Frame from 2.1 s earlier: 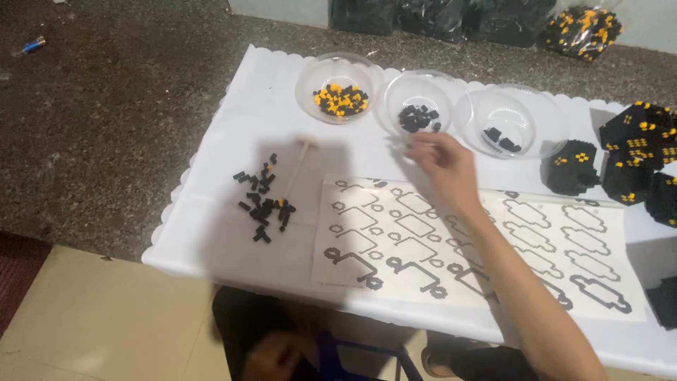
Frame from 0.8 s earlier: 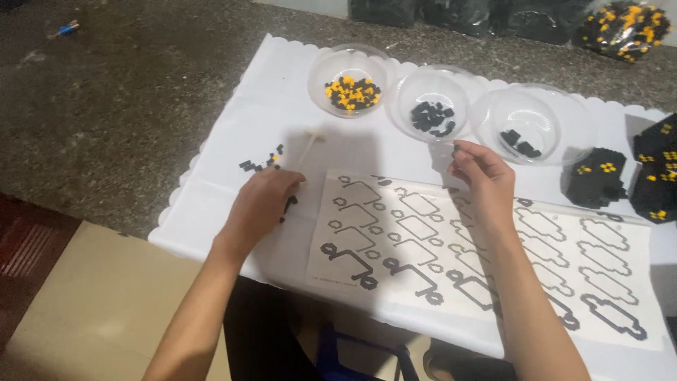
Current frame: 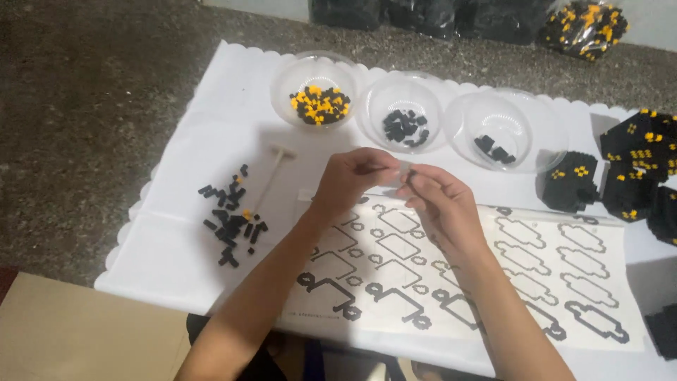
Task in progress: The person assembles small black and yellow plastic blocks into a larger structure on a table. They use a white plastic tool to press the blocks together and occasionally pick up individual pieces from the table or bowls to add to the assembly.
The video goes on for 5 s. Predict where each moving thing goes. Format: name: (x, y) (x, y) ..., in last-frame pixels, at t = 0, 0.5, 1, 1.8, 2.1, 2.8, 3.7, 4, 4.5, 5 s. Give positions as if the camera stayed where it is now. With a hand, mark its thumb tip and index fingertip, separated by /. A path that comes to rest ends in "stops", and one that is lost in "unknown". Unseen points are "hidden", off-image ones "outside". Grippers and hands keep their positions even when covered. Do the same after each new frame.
white plastic hammer tool: (272, 174) (272, 174) (272, 174) (272, 174) (272, 174) (272, 174) (272, 167) (280, 179) (360, 216) (363, 221)
small black block assembly: (408, 173) (410, 174) (409, 175) (408, 176) (408, 175) (404, 179) (380, 224) stops
small black block: (376, 166) (398, 168) (405, 173) hidden hidden hidden hidden hidden hidden hidden
left hand: (394, 170)/(394, 161) (394, 168)/(399, 162) (399, 174)/(404, 164) (399, 176)/(402, 165) (401, 176)/(404, 167) (400, 178)/(401, 167) (259, 182)/(254, 175) (284, 186)/(288, 175) (349, 235)/(357, 215) (349, 237)/(361, 217)
right hand: (414, 179)/(408, 166) (412, 183)/(409, 173) (412, 178)/(409, 169) (408, 181)/(406, 169) (408, 181)/(406, 169) (401, 184)/(402, 171) (384, 227)/(376, 218) (387, 228)/(378, 201) stops

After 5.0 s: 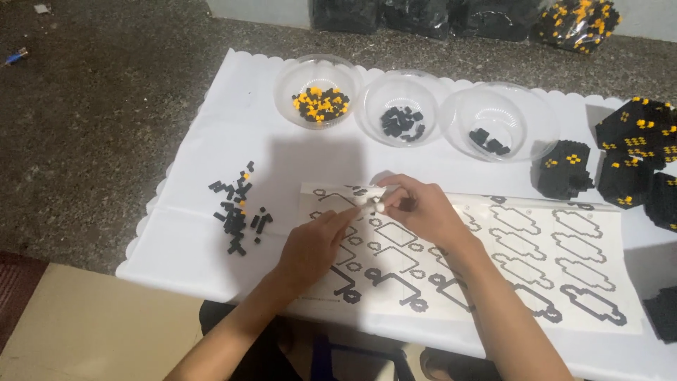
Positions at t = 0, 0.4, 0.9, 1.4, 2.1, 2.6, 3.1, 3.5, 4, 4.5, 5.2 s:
white plastic hammer tool: (360, 210) (360, 208) (359, 200) (357, 208) (357, 194) (362, 208) (363, 199) (361, 202) (363, 207) (363, 205) (328, 162)
small black block assembly: (376, 210) (376, 209) (374, 211) (373, 213) (373, 210) (377, 210) (375, 211) (377, 211) (381, 207) (386, 191) (403, 170)
left hand: (347, 224)/(357, 206) (344, 225)/(354, 207) (341, 224)/(354, 203) (344, 225)/(358, 201) (344, 223)/(356, 196) (346, 231)/(359, 208) (344, 230)/(357, 203) (344, 232)/(360, 204) (342, 238)/(359, 207) (337, 238)/(353, 212) (321, 166)/(326, 160)
right hand: (386, 215)/(374, 188) (385, 216)/(373, 191) (385, 217)/(373, 191) (384, 217)/(372, 191) (385, 217)/(374, 191) (385, 216)/(373, 191) (383, 216)/(376, 191) (384, 215)/(378, 190) (385, 210)/(380, 191) (391, 194)/(390, 174) (413, 178)/(414, 150)

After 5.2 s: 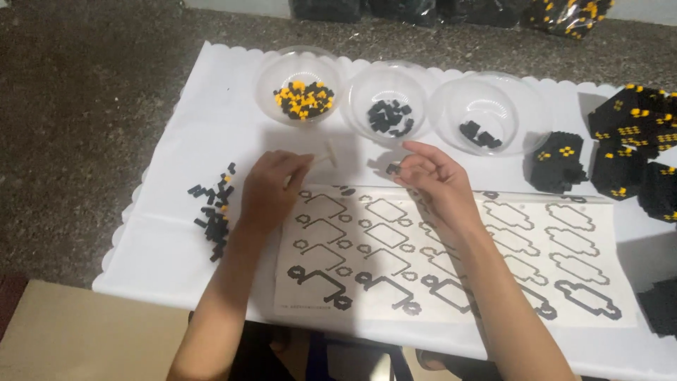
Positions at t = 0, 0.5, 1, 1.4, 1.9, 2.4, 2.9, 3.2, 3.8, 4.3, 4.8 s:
white plastic hammer tool: (314, 161) (311, 168) (301, 173) stops
small black block assembly: (392, 168) (372, 183) (354, 193) (352, 192) (379, 175) (385, 173) (383, 173) (381, 174) (383, 172) (382, 174) (392, 162)
left hand: (307, 166)/(312, 159) (314, 171)/(319, 161) (348, 203)/(351, 183) (348, 197)/(342, 186) (267, 141)/(273, 138) (257, 137)/(269, 137) (169, 162)/(167, 152) (205, 170)/(206, 155) (219, 163)/(225, 149) (287, 138)/(295, 125) (381, 165)/(379, 151)
right hand: (403, 177)/(403, 147) (381, 191)/(382, 160) (366, 204)/(365, 173) (362, 200)/(356, 189) (385, 181)/(380, 167) (385, 185)/(387, 170) (381, 185)/(384, 169) (380, 184)/(382, 169) (386, 180)/(385, 167) (383, 183)/(384, 168) (397, 169)/(396, 150)

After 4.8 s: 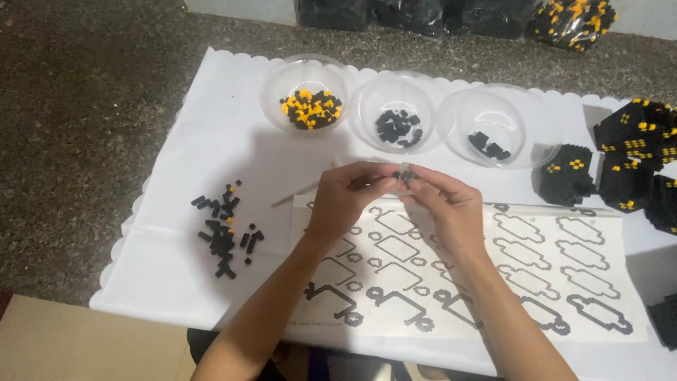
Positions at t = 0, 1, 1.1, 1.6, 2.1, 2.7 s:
left hand: (395, 181)/(393, 165) (397, 187)/(386, 177) stops

